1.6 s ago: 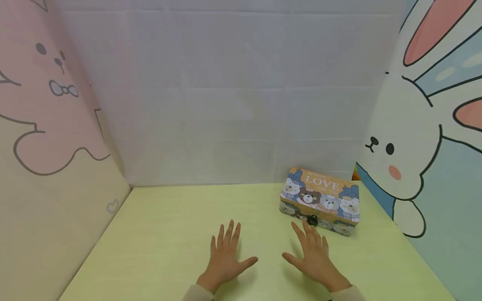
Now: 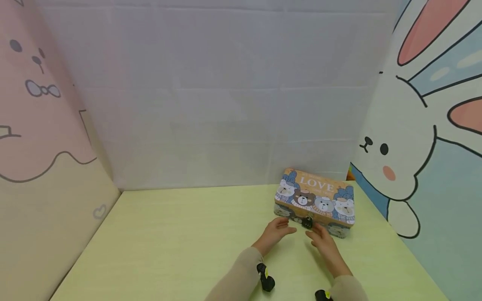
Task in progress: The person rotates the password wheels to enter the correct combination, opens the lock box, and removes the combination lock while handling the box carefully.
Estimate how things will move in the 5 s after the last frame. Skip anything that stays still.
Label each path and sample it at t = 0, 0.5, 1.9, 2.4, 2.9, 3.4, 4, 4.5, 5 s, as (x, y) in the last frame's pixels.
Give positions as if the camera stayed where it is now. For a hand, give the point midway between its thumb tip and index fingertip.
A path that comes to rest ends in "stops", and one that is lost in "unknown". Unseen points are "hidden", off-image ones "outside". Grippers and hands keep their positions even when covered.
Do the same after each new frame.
left hand: (291, 224) (300, 223) (301, 225) stops

